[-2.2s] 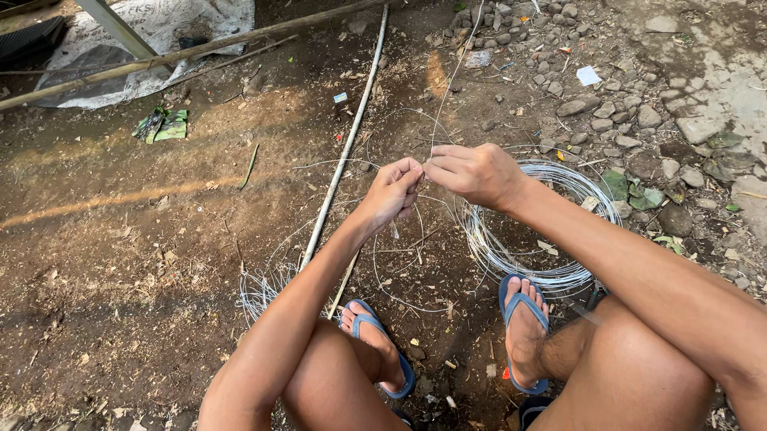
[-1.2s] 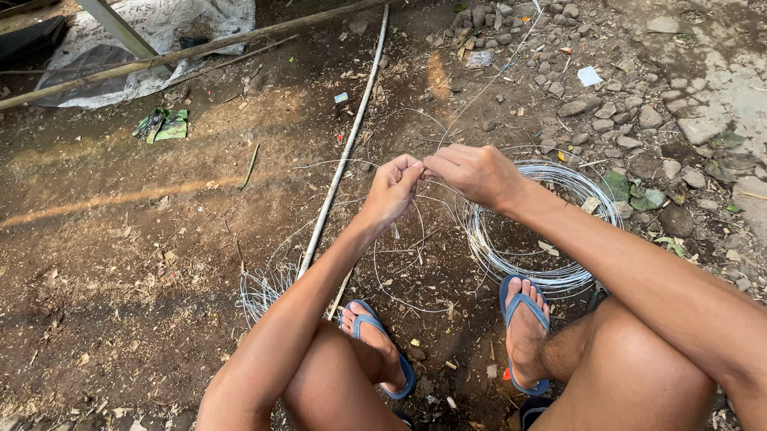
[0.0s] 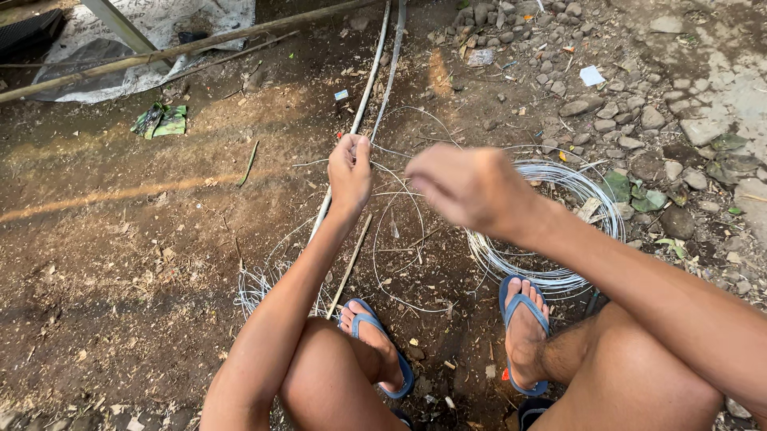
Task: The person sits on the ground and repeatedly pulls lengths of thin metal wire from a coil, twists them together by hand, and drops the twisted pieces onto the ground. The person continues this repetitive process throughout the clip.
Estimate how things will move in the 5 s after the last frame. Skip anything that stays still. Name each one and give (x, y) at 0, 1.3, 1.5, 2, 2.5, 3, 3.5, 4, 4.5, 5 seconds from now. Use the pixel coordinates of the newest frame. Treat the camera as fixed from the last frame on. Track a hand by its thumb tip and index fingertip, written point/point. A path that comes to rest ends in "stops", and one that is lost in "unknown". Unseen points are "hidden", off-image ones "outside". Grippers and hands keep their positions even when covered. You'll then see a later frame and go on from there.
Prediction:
thin silver wire piece: (372, 144) (430, 166) (430, 164) (424, 156) (403, 145) (383, 147) (437, 169) stops
left hand: (368, 138)/(374, 151) (421, 161)/(424, 175) (424, 158)/(425, 171) (416, 150)/(418, 158) (385, 141)/(392, 150) (372, 147)/(377, 160) (431, 166)/(430, 181) (426, 161)/(431, 173) (423, 157)/(425, 164) (430, 159)/(431, 164)
right hand: (421, 192)/(423, 185) (446, 167)/(442, 162) (449, 164)/(443, 157) (435, 158)/(439, 155) (442, 155)/(446, 149) (481, 121)/(477, 111) (449, 171)/(444, 164) (442, 173)/(442, 166) (440, 170)/(436, 161) (439, 175)/(435, 175)

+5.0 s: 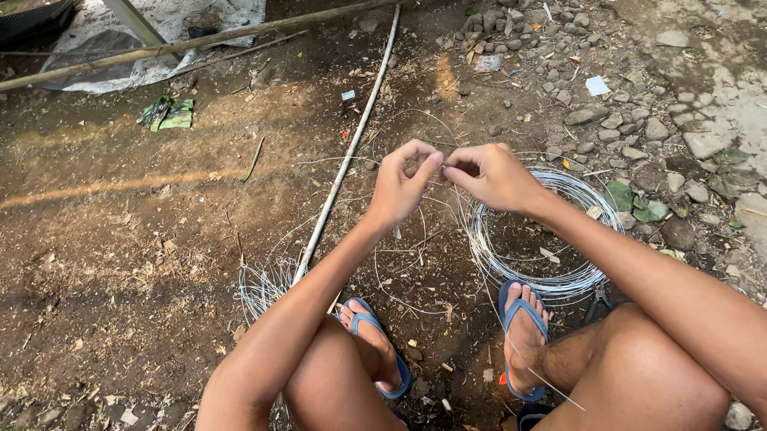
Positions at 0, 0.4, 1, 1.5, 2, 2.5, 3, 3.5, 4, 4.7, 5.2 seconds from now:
thin silver wire piece: (443, 165) (434, 171) (396, 173) (380, 183) (365, 187) (380, 187) (368, 193) (363, 195) (241, 150) (251, 313) hidden
left hand: (439, 157)/(439, 162) (428, 160)/(413, 178) (321, 160)/(322, 179) (279, 165)/(284, 187) (250, 164)/(261, 183) (287, 155)/(285, 150) (276, 164)/(279, 161) (276, 159)/(298, 152) (247, 160)/(264, 171) (257, 306)/(233, 310) (317, 179)/(312, 179)
right hand: (447, 174)/(442, 173) (442, 174)/(447, 178) (485, 174)/(471, 168) (487, 186)/(472, 179) (475, 189)/(462, 183) (463, 207)/(462, 208) (454, 207)/(460, 212) (449, 211)/(448, 212) (430, 242)/(432, 238) (509, 213)/(513, 202) (522, 155)/(521, 154)

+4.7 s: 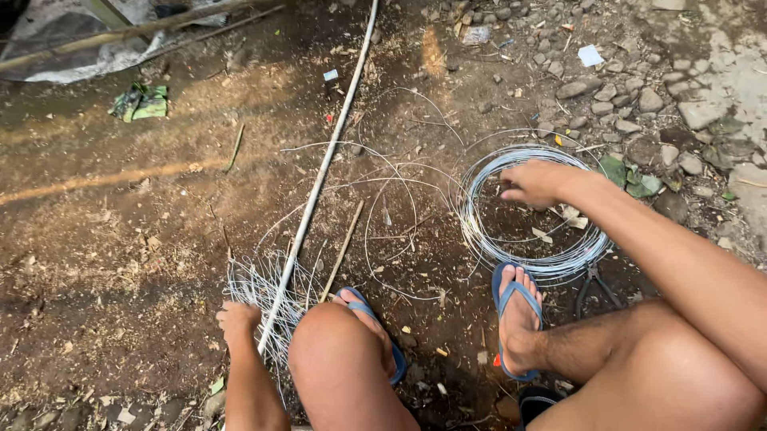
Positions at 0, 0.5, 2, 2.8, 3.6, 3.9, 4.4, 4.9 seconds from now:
thin silver wire piece: hidden hidden (497, 185) (541, 145) (459, 41) (437, 153) (429, 220) (432, 181)
left hand: (251, 302)/(227, 307) (304, 171)/(299, 171) (353, 198)/(339, 197) (303, 155)/(292, 153) (378, 125)/(402, 120) (363, 125)/(394, 124) (401, 135)/(421, 156) (375, 134)/(407, 124)
right hand: (503, 198)/(506, 187) (515, 138)/(514, 137) (496, 181)/(492, 176) (602, 99)/(580, 99) (568, 85)/(553, 78) (485, 196)/(472, 190) (433, 229)/(426, 227) (451, 210)/(441, 208)

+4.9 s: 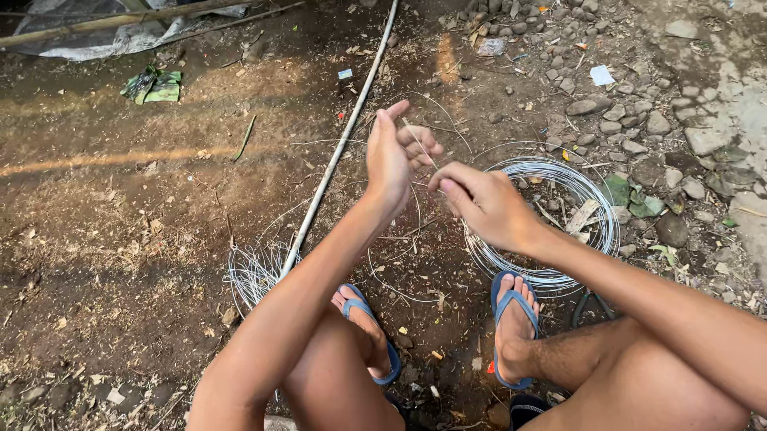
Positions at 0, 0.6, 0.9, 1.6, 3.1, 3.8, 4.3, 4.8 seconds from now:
thin silver wire piece: (429, 159) (435, 171) (426, 189) (444, 152) (435, 132) stops
left hand: (378, 111)/(409, 105) (384, 106)/(421, 130) (380, 105)/(410, 141) (426, 116)/(441, 104) (411, 108)/(404, 98) (411, 107)/(404, 100) (411, 107)/(404, 102) (414, 112)/(406, 102)
right hand: (445, 186)/(436, 185) (446, 169)/(429, 172) (435, 170)/(423, 171) (448, 154)/(439, 163) (454, 152)/(440, 144) (458, 148)/(443, 139) (458, 151)/(452, 140) (458, 152)/(452, 146)

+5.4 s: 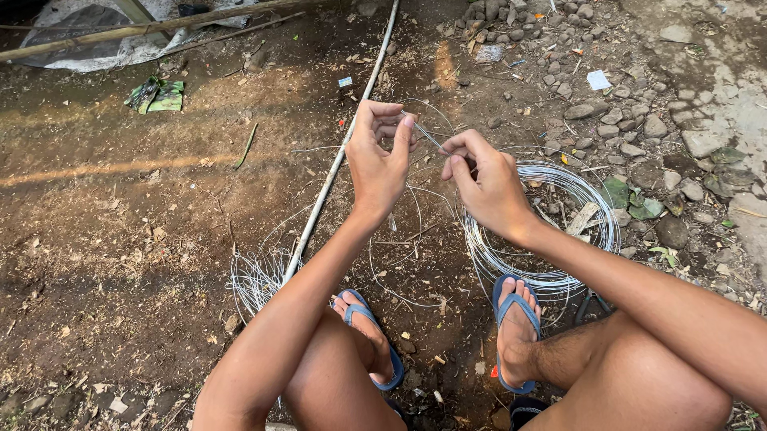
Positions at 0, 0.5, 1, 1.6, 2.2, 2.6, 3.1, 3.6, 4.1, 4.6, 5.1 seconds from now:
thin silver wire piece: (434, 140) (433, 141) (433, 141) (436, 142) (452, 147) (462, 135) (468, 133) (469, 135) (487, 135) (505, 132) (521, 136)
left hand: (411, 117)/(400, 111) (413, 120)/(405, 109) (413, 118)/(403, 110) (413, 118)/(403, 111) (423, 122)/(410, 102) (437, 134)/(454, 131) (469, 144)/(482, 130) (465, 143)/(476, 155) (470, 158)/(470, 175) (463, 167)/(458, 178) (456, 174)/(446, 185)
right hand: (454, 157)/(445, 151) (452, 160)/(444, 151) (454, 157)/(448, 151) (453, 156)/(450, 151) (458, 150)/(454, 147) (470, 134)/(466, 129) (474, 127)/(471, 118) (474, 125)/(472, 116) (510, 102)/(515, 93) (559, 84)/(566, 76) (607, 78)/(618, 69)

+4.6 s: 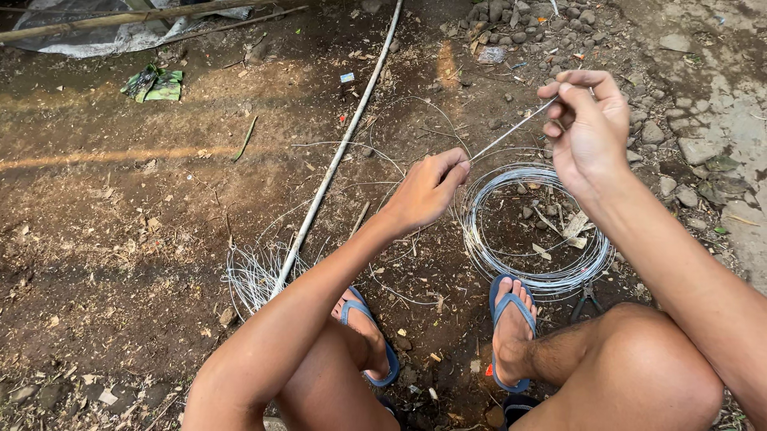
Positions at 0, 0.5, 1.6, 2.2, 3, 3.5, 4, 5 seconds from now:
thin silver wire piece: (509, 132) (524, 136) (525, 131) (523, 132) (507, 131) (475, 138) (479, 143) (459, 140)
left hand: (466, 164)/(460, 176) (458, 172)/(447, 183) (437, 176)/(425, 184) (432, 176)/(422, 183) (461, 153)/(455, 166) (459, 136)/(457, 147) (465, 151)/(462, 153) (444, 128)/(448, 143)
right hand: (564, 86)/(573, 79) (611, 83)/(623, 74) (638, 80)/(654, 71) (642, 84)/(658, 71) (515, 137)/(505, 125) (475, 146)/(479, 144) (482, 138)/(474, 148) (469, 141)/(469, 134)

